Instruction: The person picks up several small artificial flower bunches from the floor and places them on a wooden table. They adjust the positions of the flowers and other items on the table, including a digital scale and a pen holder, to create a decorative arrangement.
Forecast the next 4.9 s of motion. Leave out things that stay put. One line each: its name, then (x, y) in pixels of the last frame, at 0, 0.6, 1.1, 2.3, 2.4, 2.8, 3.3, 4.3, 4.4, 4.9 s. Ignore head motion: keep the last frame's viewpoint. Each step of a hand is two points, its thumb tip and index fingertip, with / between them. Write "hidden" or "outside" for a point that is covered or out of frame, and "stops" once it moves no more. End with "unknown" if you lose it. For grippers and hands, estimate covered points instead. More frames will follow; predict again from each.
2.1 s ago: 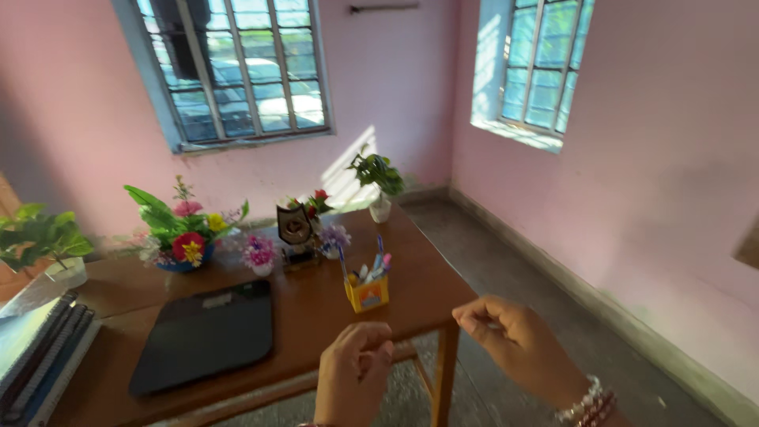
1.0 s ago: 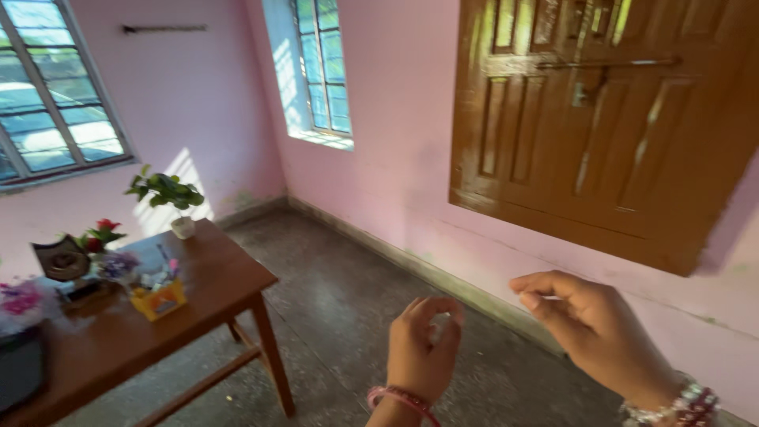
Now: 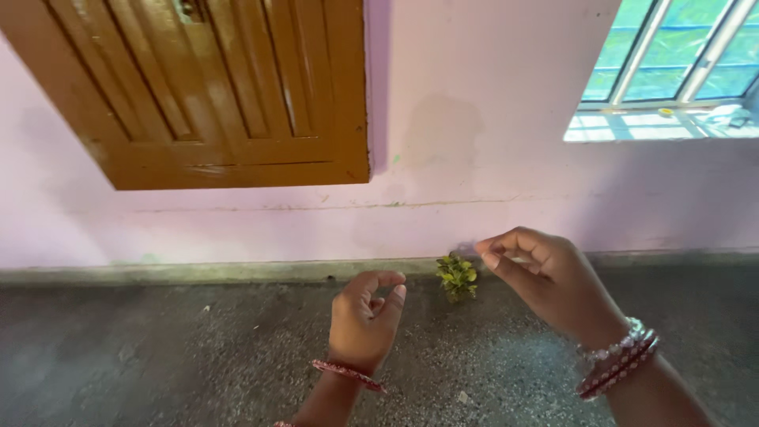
yellow-green spotted leaf plant in pot: (457, 276) (457, 276) (457, 276) (470, 245) (472, 247) (476, 248) (454, 229) (285, 228) (252, 239) (42, 265)
left hand: (399, 285)/(399, 276) (430, 211)/(431, 209) (459, 192)/(458, 192) (459, 220)/(454, 222) (459, 221)/(454, 223) (454, 230)/(450, 232) (435, 215)/(428, 214) (267, 220)/(251, 215) (233, 234)/(216, 229) outside
right hand: (493, 258)/(485, 253) (502, 194)/(502, 194) (505, 180)/(508, 180) (478, 223)/(469, 221) (478, 224)/(473, 224) (482, 225)/(483, 228) (463, 204)/(463, 207) (270, 188)/(263, 191) (231, 197)/(225, 200) outside

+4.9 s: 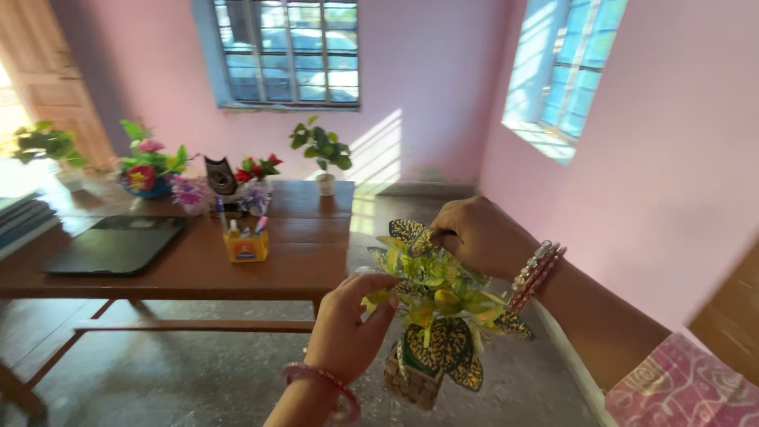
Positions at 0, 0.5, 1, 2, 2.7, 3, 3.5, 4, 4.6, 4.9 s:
yellow-green spotted leaf plant in pot: (436, 314) (368, 212) (335, 201) (319, 194) (326, 192) stops
yellow pen holder with pens: (245, 244) (245, 244) (245, 244) (245, 244) (245, 244) (245, 244) (245, 244) (243, 249) (247, 250) (250, 262)
left hand: (392, 294)/(393, 277) (313, 207)/(314, 201) (292, 167)/(293, 163) (281, 166)/(280, 165) (284, 162)/(280, 157) (285, 156)/(277, 149) (229, 177)/(223, 175) (117, 249)/(111, 250) (187, 250)/(184, 249) (186, 250)/(184, 251)
right hand: (435, 239)/(431, 233) (365, 162)/(362, 161) (331, 159)/(328, 158) (315, 159)/(312, 165) (303, 153)/(311, 154) (295, 153)/(299, 154) (279, 192)/(278, 191) (265, 252)/(269, 233) (266, 262)/(278, 246) (269, 272)/(274, 259)

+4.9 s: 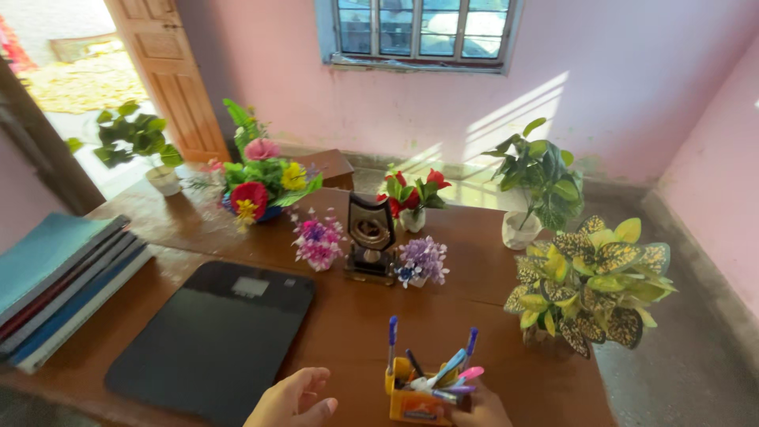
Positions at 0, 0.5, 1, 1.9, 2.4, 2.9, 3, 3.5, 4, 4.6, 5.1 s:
yellow pen holder with pens: (422, 396) (421, 390) (445, 407) hidden hidden hidden hidden hidden hidden hidden hidden
purple flowers in small white pot: (420, 261) (420, 261) (420, 261) (412, 262) (424, 281) (397, 283) (370, 277) (244, 257) (212, 285) (224, 282) (250, 281)
magenta flowers in small white pot: (317, 241) (317, 241) (317, 241) (317, 241) (317, 241) (317, 241) (317, 241) (311, 243) (305, 244) (305, 262) (393, 285)
left hand: (334, 397)/(325, 375) (376, 372)/(372, 345) (321, 286)/(328, 263) (278, 247)/(283, 233) (266, 252)/(266, 240) (289, 259)/(294, 234) (294, 266)/(302, 229) (224, 241)/(226, 231) (182, 271)/(184, 264) (195, 266)/(198, 259) (224, 264)/(226, 256)
right hand: (447, 408)/(448, 373) (462, 380)/(457, 378) (531, 410)/(564, 388) (412, 263)/(414, 236) (421, 264)/(425, 262) (398, 257)/(396, 256) (368, 250)/(367, 248) (230, 227)/(229, 220) (302, 245)/(302, 232) (311, 244)/(311, 249) (405, 261)/(397, 266)

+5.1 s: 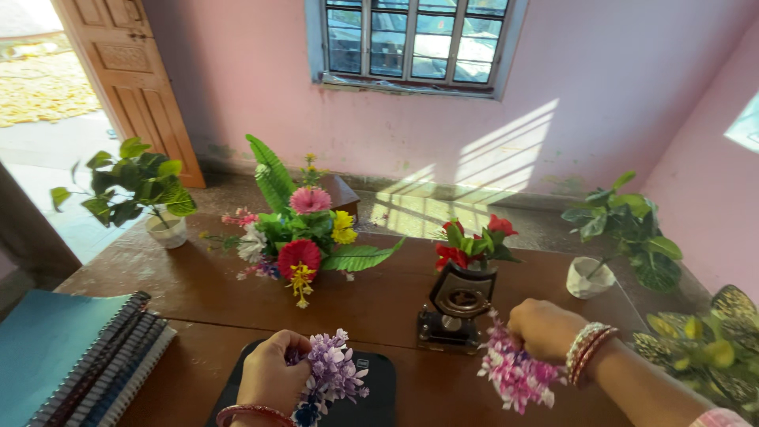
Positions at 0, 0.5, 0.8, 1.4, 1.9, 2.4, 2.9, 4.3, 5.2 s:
purple flowers in small white pot: (330, 374) (342, 376) (342, 377) (345, 379) (329, 379) (324, 383) (327, 385) (382, 365) (340, 359)
magenta flowers in small white pot: (517, 370) (494, 395) (453, 397) (457, 385) (457, 385) (457, 385) (457, 385) (457, 385) (426, 370)
dark wooden trophy: (457, 305) (457, 305) (457, 305) (449, 304) (449, 304) (437, 309) (466, 321) (481, 332) (483, 314)
left hand: (308, 363)/(306, 349) (323, 366)/(322, 353) (321, 368)/(320, 353) (321, 366)/(320, 352) (307, 369)/(303, 361) (300, 374)/(299, 363) (305, 372)/(303, 359) (364, 350)/(365, 337) (318, 348)/(317, 334)
right hand: (530, 341)/(518, 345) (507, 369)/(495, 373) (471, 388)/(459, 390) (456, 289)/(453, 253) (465, 275)/(453, 261) (449, 285)/(446, 274) (474, 301)/(467, 284) (497, 320)/(493, 294) (434, 349)/(430, 345)

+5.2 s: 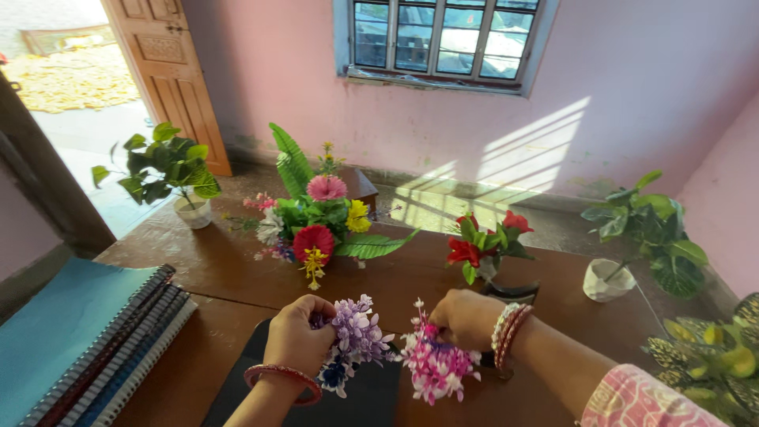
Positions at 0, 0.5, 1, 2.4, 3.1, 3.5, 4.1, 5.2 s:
purple flowers in small white pot: (352, 339) (346, 330) (350, 339) (361, 337) (135, 341) (108, 223) (159, 240) (168, 255)
magenta flowers in small white pot: (436, 358) (406, 306) (417, 316) hidden (413, 315) stops
stack of spiral notebooks: (85, 342) (85, 342) (85, 342) (85, 342) (85, 342) (85, 342) (85, 342) (19, 344)
left hand: (332, 327)/(332, 314) (324, 323)/(322, 314) (327, 329)/(324, 320) (355, 308)/(348, 297) (172, 323)/(181, 296) (65, 294)/(78, 279) (89, 261)/(98, 256) (43, 379)/(33, 327)
right hand: (445, 338)/(441, 334) (423, 284)/(414, 292) (427, 294)/(423, 299) (375, 355)/(356, 290) (192, 319)/(176, 294) (159, 215)/(149, 200) (186, 240)/(192, 234) (112, 335)/(140, 341)

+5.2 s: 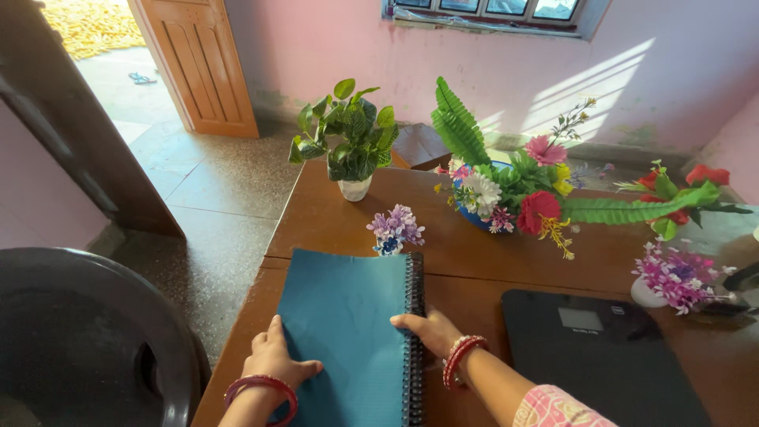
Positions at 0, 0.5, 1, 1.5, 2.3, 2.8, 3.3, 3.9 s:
purple flowers in small white pot: (395, 230) (395, 230) (393, 226) (406, 239) (426, 253) (439, 259) (462, 265) (465, 267)
stack of spiral notebooks: (350, 338) (341, 324) (331, 319) stops
left hand: (319, 369)/(270, 317) (318, 363)/(267, 316) (381, 283)/(348, 235) (387, 278)/(355, 237) (414, 294)/(383, 245) (418, 304)/(385, 252) (433, 307)/(401, 256) (450, 295)/(421, 244)
right hand: (396, 318)/(404, 320) (388, 306)/(401, 317) (411, 238)/(393, 210) (419, 228)/(416, 230) (442, 242)/(438, 240) (463, 247)/(457, 246) (488, 253)/(483, 251) (499, 253)/(503, 243)

